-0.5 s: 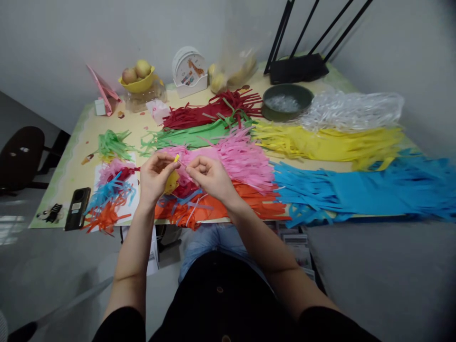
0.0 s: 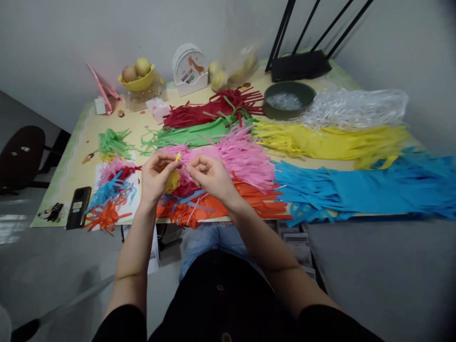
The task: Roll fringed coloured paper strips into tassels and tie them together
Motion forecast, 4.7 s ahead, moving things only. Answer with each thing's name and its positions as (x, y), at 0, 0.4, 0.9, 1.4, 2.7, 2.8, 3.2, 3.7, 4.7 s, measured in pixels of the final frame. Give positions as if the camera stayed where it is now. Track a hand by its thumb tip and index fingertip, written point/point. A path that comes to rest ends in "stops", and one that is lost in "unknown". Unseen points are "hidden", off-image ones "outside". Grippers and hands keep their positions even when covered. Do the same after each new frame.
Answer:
green paper tassel: (114, 143) (114, 143) (114, 143) (114, 143) (114, 143) (114, 143) (114, 143) (114, 145) (180, 178)
white string with needle: (185, 164) (185, 165) (186, 164) (189, 165) (184, 166) (185, 167) (206, 150) (207, 148) (188, 147)
left hand: (181, 163)/(175, 160) (179, 162)/(175, 161) (181, 164)/(178, 165) (184, 169)/(183, 169) (180, 172)/(184, 171) (181, 174)/(184, 173) (149, 145)/(150, 147) (111, 135)/(110, 136) (183, 161)/(185, 155)
right hand: (185, 169)/(190, 174) (186, 169)/(191, 173) (185, 167)/(191, 172) (184, 167)/(191, 170) (182, 167)/(182, 163) (182, 167)/(185, 166) (204, 148)/(210, 150) (204, 152)/(206, 156) (188, 150)/(187, 147)

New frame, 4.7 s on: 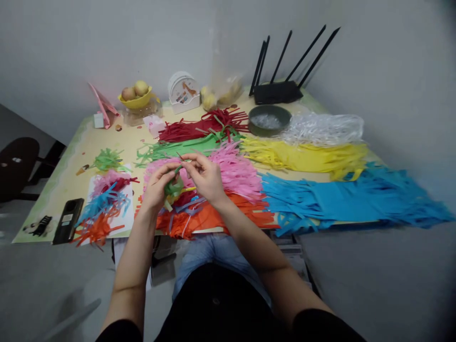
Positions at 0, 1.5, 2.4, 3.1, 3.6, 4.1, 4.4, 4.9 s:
orange paper tassel: (96, 229) (96, 229) (106, 230) (87, 243) (68, 244) (128, 221) (169, 206) (168, 208)
white string with needle: (182, 161) (180, 177) (190, 171) (189, 177) (187, 177) (179, 175) (181, 179) (179, 182)
left hand: (177, 173)/(179, 168) (183, 182)/(184, 189) (111, 225)/(114, 225) (85, 242)/(82, 245) (53, 239)/(45, 243) (137, 190)/(133, 177) (173, 185)/(171, 175) (172, 187)/(170, 179)
right hand: (182, 163)/(181, 161) (176, 177)/(181, 176) (189, 173)/(193, 173) (187, 181)/(191, 180) (187, 181)/(190, 181) (178, 179)/(182, 180) (181, 183)/(183, 186) (180, 186)/(183, 190)

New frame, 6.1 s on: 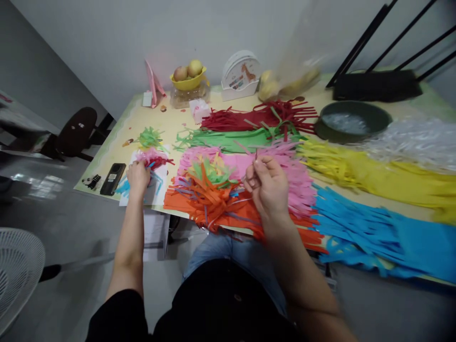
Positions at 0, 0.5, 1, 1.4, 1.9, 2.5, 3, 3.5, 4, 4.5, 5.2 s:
blue paper tassel: (128, 184) (155, 175) (204, 173) (204, 173) (218, 180) (223, 201) stops
red paper tassel: (157, 162) (157, 162) (157, 162) (157, 162) (157, 162) (147, 165) (183, 161) (203, 176) (211, 168) (228, 171) (211, 167)
white string with needle: (256, 158) (236, 162) (224, 163) (224, 162) (224, 166) (246, 155) (219, 160) (216, 162) (219, 163) (235, 158) (227, 161)
left hand: (156, 163)/(151, 167) (153, 162)/(151, 156) (208, 166)/(205, 160) (207, 167)/(206, 162) (213, 177)/(221, 174) (175, 155)/(172, 158) (182, 151)/(178, 153) (213, 163)/(207, 155) (217, 168)/(217, 166) (226, 172)/(225, 172) (215, 157)/(213, 159)
right hand: (252, 161)/(257, 164) (236, 163)/(238, 167) (227, 168)/(228, 173) (227, 168)/(229, 173) (224, 171)/(221, 164) (244, 160)/(245, 159) (220, 163)/(221, 165) (217, 166)/(217, 170) (218, 164)/(218, 159) (234, 157)/(233, 161) (227, 167)/(230, 178)

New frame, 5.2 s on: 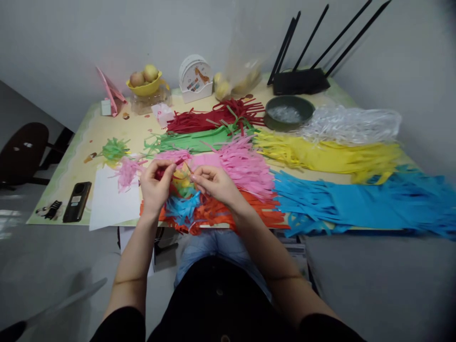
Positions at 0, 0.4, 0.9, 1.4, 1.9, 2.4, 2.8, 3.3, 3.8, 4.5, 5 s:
red paper tassel: (171, 180) (174, 187) (175, 188) (177, 194) (169, 207) stops
pink paper tassel: (129, 171) (129, 171) (129, 171) (129, 171) (129, 171) (143, 174) (166, 179) (167, 179) (175, 176) (167, 195) (167, 195)
yellow paper tassel: (113, 158) (113, 158) (113, 158) (113, 158) (113, 158) (113, 158) (113, 158) (113, 158) (113, 158) (113, 158) (133, 178)
white string with needle: (189, 169) (188, 172) (189, 172) (188, 169) (210, 154) (191, 167) (180, 170) (182, 170) (183, 169) (203, 156) (193, 164)
left hand: (178, 166)/(177, 168) (182, 169)/(179, 166) (182, 168)/(178, 171) (191, 179)/(189, 182) (168, 165)/(170, 170) (148, 159)/(147, 163) (178, 170)/(173, 165) (179, 168)/(175, 165) (186, 179)/(186, 179) (154, 166)/(159, 165) (138, 169)/(140, 169)
right hand: (188, 175)/(196, 184) (188, 180)/(198, 188) (187, 181)/(199, 190) (189, 176)/(191, 177) (205, 160)/(209, 161) (190, 170)/(193, 172) (181, 176)/(183, 180) (183, 176)/(186, 180) (184, 175)/(185, 170) (200, 164)/(204, 166) (191, 169)/(196, 171)

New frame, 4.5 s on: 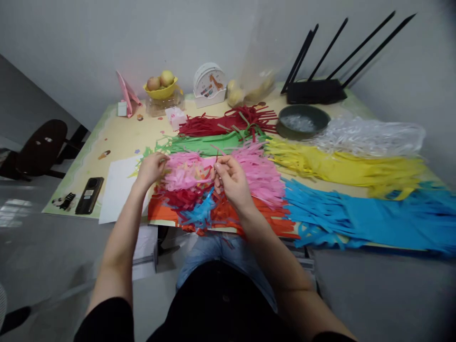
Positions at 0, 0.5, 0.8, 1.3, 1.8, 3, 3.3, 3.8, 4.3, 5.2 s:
yellow paper tassel: (139, 170) (147, 175) (176, 174) (186, 169) (189, 168) (189, 169) (195, 173) (193, 172) (195, 177) (195, 189)
green paper tassel: (149, 155) (149, 155) (167, 173) (172, 174) (173, 173) (173, 174) (172, 173) (171, 172) (170, 171) (165, 175)
white string with needle: (217, 158) (207, 165) (187, 168) (191, 168) (192, 167) (193, 167) (195, 166) (194, 167) (198, 177) (205, 162)
left hand: (166, 166)/(171, 165) (151, 167)/(152, 167) (176, 166)/(170, 166) (186, 169)/(183, 165) (186, 168)/(184, 165) (186, 168)/(185, 166) (189, 171)/(190, 170) (189, 170)/(187, 168) (196, 185)/(196, 185) (166, 173)/(166, 171)
right hand: (215, 165)/(217, 167) (206, 169)/(209, 172) (190, 174)/(191, 175) (193, 173)/(195, 177) (195, 175)/(197, 177) (193, 172)/(197, 175) (195, 169)/(195, 164) (195, 171)/(195, 162) (194, 181)/(195, 180) (203, 166)/(206, 169)

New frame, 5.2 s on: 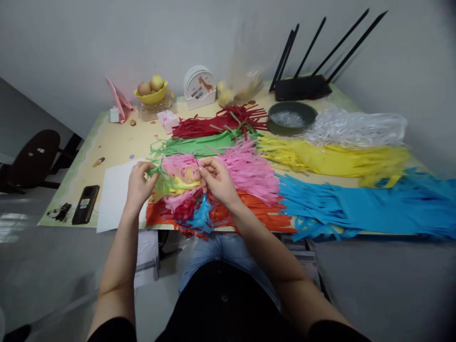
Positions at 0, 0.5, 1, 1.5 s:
green paper tassel: (160, 180) (185, 181) (184, 182) (176, 178)
white string with needle: (198, 163) (190, 164) (191, 166) (189, 171)
left hand: (161, 177)/(161, 175) (181, 183)/(186, 179) (189, 177)/(190, 171) (187, 173)/(184, 170)
right hand: (196, 168)/(199, 170) (191, 166)/(190, 165) (191, 168)/(191, 169) (189, 174)/(190, 178)

